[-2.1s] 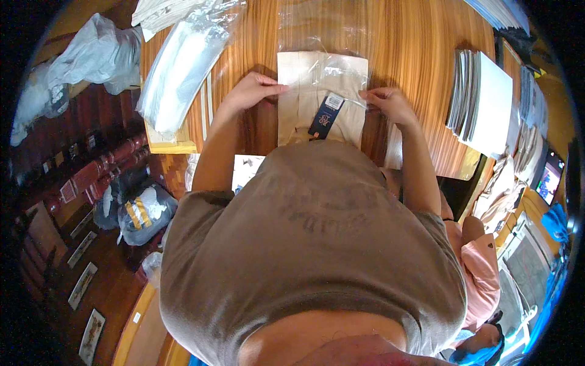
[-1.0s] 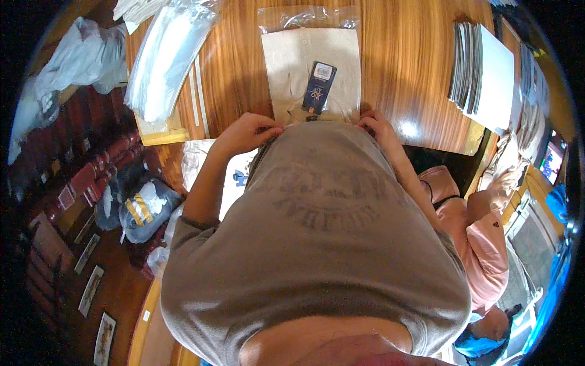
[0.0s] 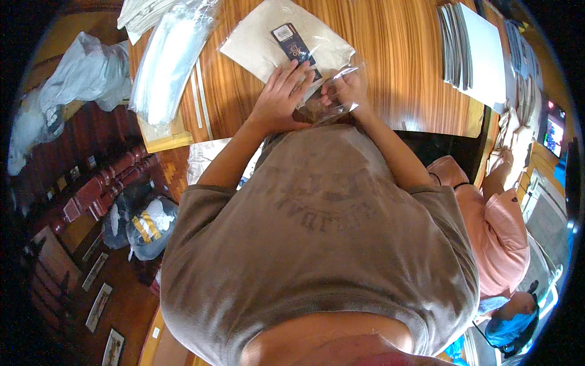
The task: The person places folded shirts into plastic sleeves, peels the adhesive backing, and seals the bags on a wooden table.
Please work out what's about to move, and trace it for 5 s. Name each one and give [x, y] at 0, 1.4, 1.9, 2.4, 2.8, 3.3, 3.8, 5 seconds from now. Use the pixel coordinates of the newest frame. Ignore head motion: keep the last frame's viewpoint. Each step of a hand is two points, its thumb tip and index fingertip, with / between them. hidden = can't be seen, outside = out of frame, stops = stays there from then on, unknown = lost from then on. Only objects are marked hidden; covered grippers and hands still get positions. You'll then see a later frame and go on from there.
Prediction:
folded beige shirt with navy tag: [287, 44] [302, 41] [301, 26] [301, 28] [307, 30] [303, 25] [313, 32] [324, 41]
clear plastic sleeve: [292, 49] [311, 46] [313, 35] [310, 35] [315, 37] [313, 36] [321, 41] [330, 49]
left hand: [315, 111]/[315, 80] [330, 61]/[339, 40] [350, 64]/[358, 47] [366, 70]/[373, 56] [360, 72]/[375, 60] [359, 47]/[370, 41] [361, 69]/[376, 57] [364, 70]/[385, 61]
right hand: [330, 70]/[324, 81] [373, 104]/[378, 103] [372, 76]/[373, 59] [384, 63]/[379, 57] [375, 85]/[373, 75] [372, 79]/[370, 68] [387, 88]/[380, 80] [366, 105]/[363, 99]

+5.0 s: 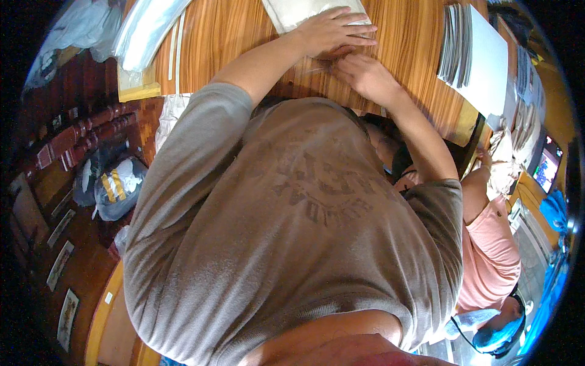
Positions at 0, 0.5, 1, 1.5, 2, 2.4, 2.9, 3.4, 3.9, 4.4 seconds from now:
folded beige shirt with navy tag: [314, 11] [313, 13] [313, 10] outside [312, 8] [308, 8] [302, 6] outside [313, 33] [321, 36]
clear plastic sleeve: [317, 18] [316, 19] [316, 16] [313, 8] [313, 18] [308, 11] [302, 5] outside [314, 33] [322, 34]
left hand: [350, 47]/[374, 42] [353, 44]/[374, 37] [350, 47]/[372, 41] [345, 58]/[371, 36] [291, 94]/[300, 73] [271, 24]/[277, 28] [267, 15]/[262, 16] [296, 21]/outside [290, 24]/[315, 5] [339, 39]/[337, 8]
right hand: [345, 81]/[342, 74] [323, 85]/[318, 76] [315, 95]/[309, 87] [363, 67]/[358, 57] [371, 87]/[372, 79] [366, 19]/[363, 22] [356, 8]/[360, 12] outside [322, 12]/outside [325, 21]/[344, 1]

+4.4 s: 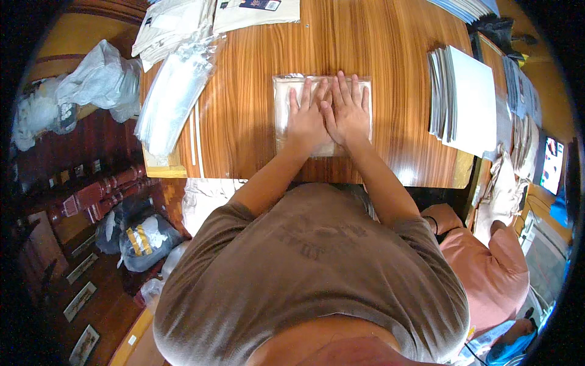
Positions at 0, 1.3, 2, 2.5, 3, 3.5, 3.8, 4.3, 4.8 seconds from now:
folded beige shirt with navy tag: [322, 115] [312, 114] [307, 109] [308, 107] [310, 111] [289, 56] [261, 3] [266, 6] [266, 6]
clear plastic sleeve: [322, 115] [312, 115] [307, 109] [308, 107] [310, 111] [289, 56] [261, 3] [266, 6] [266, 6]
left hand: [337, 118]/[331, 86] [253, 111]/[254, 95] [307, 111]/[302, 89] [268, 100]/[256, 92] [281, 83]/[264, 83] [238, 46]/[234, 41] [242, 35]/[238, 24] [156, 34]/[153, 35] [156, 60]/[175, 49]
right hand: [323, 103]/[336, 78] [368, 133]/[369, 127] [312, 107]/[319, 81] [328, 108]/[337, 86] [336, 112]/[354, 93] [329, 62]/[344, 52] outside [202, 2]/[219, 0] [194, 3]/outside

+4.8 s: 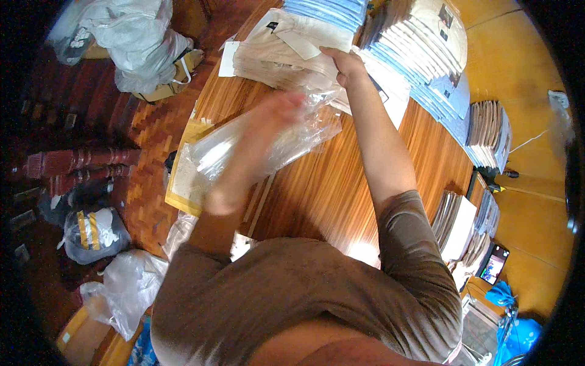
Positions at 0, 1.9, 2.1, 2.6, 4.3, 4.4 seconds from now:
folded beige shirt with navy tag: [291, 44] [362, 214] [362, 216] [366, 219] stops
left hand: [287, 102]/[298, 96] [330, 207]/[328, 197] [339, 244]/[338, 239] [330, 217]/[326, 212] [317, 252]/[315, 242] [320, 251]/[320, 237]
right hand: [321, 49]/[329, 52] [390, 211]/[398, 204] [384, 196]/[393, 183] [378, 233]/[378, 234] [369, 259]/[370, 253] [372, 262]/[377, 253]

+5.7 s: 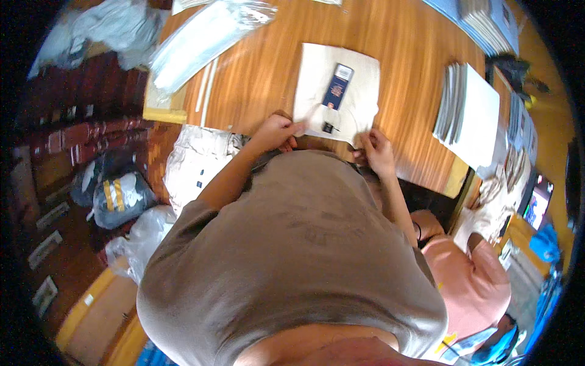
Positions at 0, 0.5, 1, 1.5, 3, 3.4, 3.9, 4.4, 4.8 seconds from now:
clear plastic sleeve: hidden [210, 31] [213, 37] [217, 34] [373, 42] [343, 31] [345, 33] [346, 38] [350, 39]
left hand: [302, 126]/[295, 141] [200, 63]/[170, 43] [216, 58]/[199, 19] [227, 48]/[210, 12] [335, 27]/[348, 36] [320, 38]/[321, 35] [316, 45]/[311, 42] [310, 58]/[307, 56] [313, 59]/[310, 57]
right hand: [361, 136]/[359, 137] [277, 19]/[283, 15] [277, 17]/[279, 14] [276, 19]/[285, 19] [417, 41]/[439, 43] [382, 55]/[383, 59] [374, 59]/[378, 61] [380, 67]/[379, 73] [382, 72]/[382, 75]

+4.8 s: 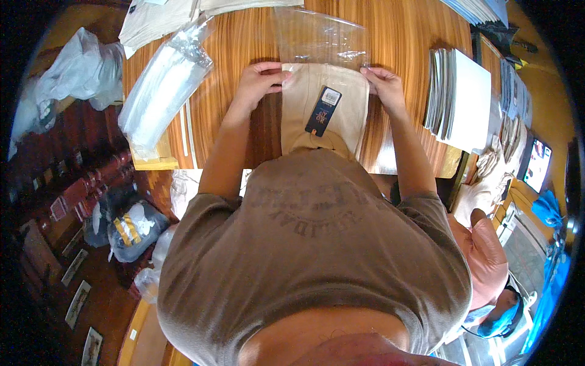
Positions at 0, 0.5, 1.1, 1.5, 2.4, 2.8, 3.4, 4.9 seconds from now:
folded beige shirt with navy tag: [324, 108] [324, 108] [324, 108] [324, 108] [322, 111] [306, 85] [298, 79] [288, 86]
clear plastic sleeve: [322, 39] [325, 65] [327, 64] [327, 69] [323, 100] [305, 84] [302, 81] [300, 88]
left hand: [286, 73]/[283, 68] [287, 91]/[285, 91] [286, 93]/[280, 82] [286, 100]/[289, 94] [275, 147]/[277, 144] [327, 132]/[324, 120] [337, 157]/[343, 124] [330, 104]/[331, 79]
right hand: [363, 69]/[363, 70] [366, 101]/[366, 101] [363, 99]/[370, 91] [365, 111]/[366, 105] [355, 157]/[357, 153] [359, 133]/[356, 134] [325, 100]/[319, 107] [324, 142]/[315, 156]

